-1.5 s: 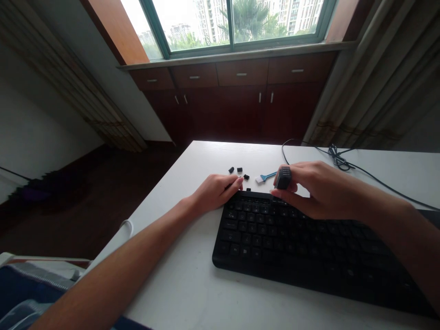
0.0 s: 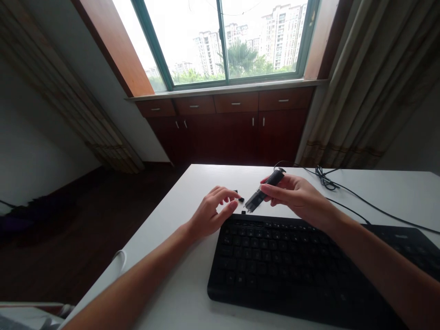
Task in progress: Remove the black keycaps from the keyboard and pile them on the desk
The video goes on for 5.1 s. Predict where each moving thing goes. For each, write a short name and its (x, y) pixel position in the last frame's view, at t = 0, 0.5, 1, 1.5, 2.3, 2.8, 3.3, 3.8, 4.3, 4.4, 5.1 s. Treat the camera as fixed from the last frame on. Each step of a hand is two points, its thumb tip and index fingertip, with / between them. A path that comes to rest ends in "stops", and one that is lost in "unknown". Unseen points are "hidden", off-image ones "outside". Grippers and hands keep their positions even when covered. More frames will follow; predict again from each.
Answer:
black keycap puller tool: (263, 192) (242, 197) (229, 194) (229, 195) (236, 191) (240, 195) (240, 189) (253, 193) (255, 194) (255, 193) (259, 204)
left hand: (237, 203)/(240, 200) (242, 204)/(242, 201) (230, 198)/(227, 195) (225, 193)/(226, 190) (223, 189)/(232, 188) (224, 191)/(234, 193) (227, 188)/(233, 188) (245, 208)/(249, 200) (245, 208)/(250, 199) (244, 208)/(250, 199) (249, 216)/(255, 203)
right hand: (264, 189)/(260, 186) (249, 202)/(250, 196) (249, 207)/(247, 180) (260, 203)/(257, 190) (257, 213)/(251, 200) (258, 216)/(264, 219) (274, 199)/(266, 194) (285, 174)/(280, 165) (277, 181)/(278, 181) (276, 181)/(275, 179) (264, 194)/(259, 191)

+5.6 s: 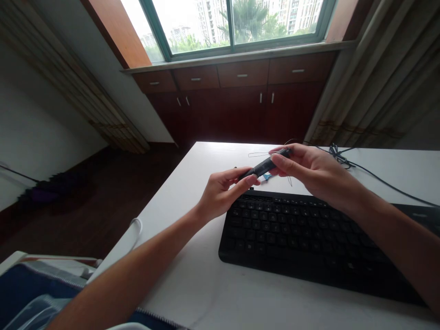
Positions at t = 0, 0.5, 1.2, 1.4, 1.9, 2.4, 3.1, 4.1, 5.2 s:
black keycap puller tool: (265, 166) (282, 165) (300, 175) (298, 178) (283, 186) (276, 194) (281, 193) (282, 185) (279, 181)
left hand: (254, 180)/(260, 170) (256, 185)/(261, 181) (247, 181)/(250, 178) (248, 183)/(250, 182) (248, 184)/(252, 184) stops
right hand: (274, 160)/(268, 159) (295, 137)/(276, 147) (283, 181)/(293, 184) (283, 185)/(293, 188) (275, 194)/(285, 195) (272, 202)/(278, 202) (269, 205)/(275, 205) (269, 195)/(282, 196) (267, 188)/(277, 193)

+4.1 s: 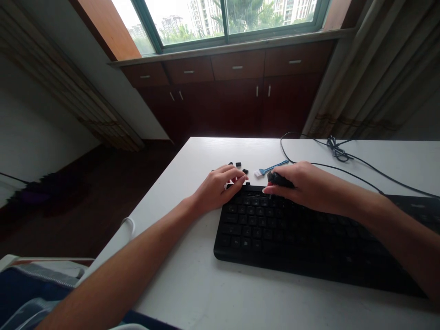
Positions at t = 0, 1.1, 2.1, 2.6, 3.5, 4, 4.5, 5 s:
left hand: (244, 181)/(247, 182) (245, 181)/(248, 182) (245, 182)/(249, 182) (245, 181)/(249, 182) (257, 191)/(264, 187) stops

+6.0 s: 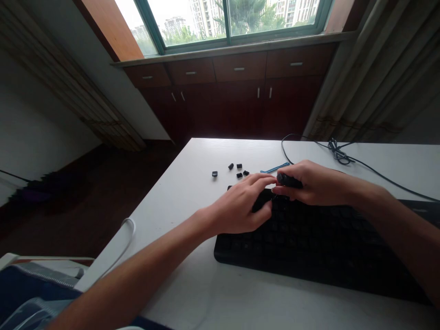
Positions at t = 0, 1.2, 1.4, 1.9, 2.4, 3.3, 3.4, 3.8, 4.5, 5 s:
black keycap puller tool: (288, 181) (288, 187) (287, 187) (287, 186) (298, 180) (304, 167) (303, 169) (301, 171) (305, 166) (290, 175)
left hand: (272, 204)/(282, 184) (285, 199)/(291, 190) (285, 200)/(289, 192) (285, 200)/(288, 193) (288, 202)/(290, 192) (270, 199)/(276, 189) (273, 201)/(277, 191) (277, 198)/(277, 195) (254, 178)/(256, 173) (276, 198)/(276, 185)
right hand: (277, 194)/(285, 194) (281, 194)/(289, 197) (281, 194)/(289, 196) (280, 195)/(289, 196) (287, 189)/(292, 188) (286, 176)/(291, 179) (286, 178)/(291, 179) (285, 180)/(290, 179) (296, 144)/(291, 163) (285, 151)/(280, 158)

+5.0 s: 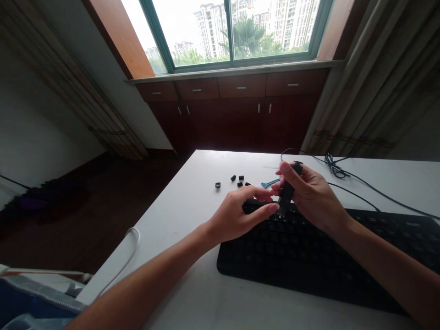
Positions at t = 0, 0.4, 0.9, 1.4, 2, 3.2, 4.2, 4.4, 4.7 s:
black keycap puller tool: (289, 188) (286, 193) (275, 182) (287, 186) (288, 195) (292, 189) (285, 192) (288, 188) (291, 187)
left hand: (276, 210)/(276, 197) (278, 213)/(280, 201) (272, 204)/(273, 193) (265, 199)/(271, 194) (262, 204)/(271, 201) stops
right hand: (284, 167)/(279, 173) (290, 163)/(288, 175) (274, 195)/(270, 190) (283, 194)/(278, 190) (284, 209)/(280, 203) (286, 204)/(281, 198) (281, 209)/(279, 203) (283, 206)/(281, 201) (286, 204)/(283, 198)

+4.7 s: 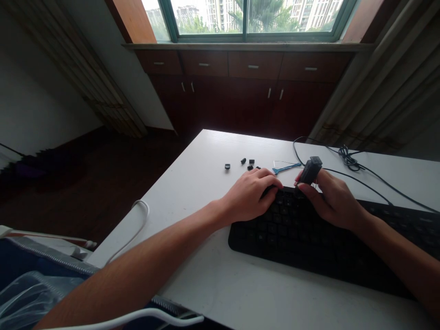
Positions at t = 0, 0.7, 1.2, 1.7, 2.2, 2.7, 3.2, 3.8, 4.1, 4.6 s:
black keycap puller tool: (309, 172) (310, 174) (328, 167) (337, 159) (321, 165) (312, 170) (309, 174) (320, 170) (324, 165) (327, 175)
left hand: (276, 190)/(283, 189) (302, 206)/(299, 186) (312, 199)/(308, 192) (317, 205)/(314, 193) (289, 178)/(289, 182) (289, 184)/(300, 184) (287, 186)/(298, 188) stops
right hand: (302, 188)/(299, 183) (300, 187)/(298, 181) (312, 179)/(311, 175) (334, 160)/(324, 164) (317, 170)/(313, 173) (309, 186)/(304, 182) (306, 190)/(312, 190) (320, 181)/(316, 178) (324, 169)/(315, 173) (318, 192)/(313, 184)

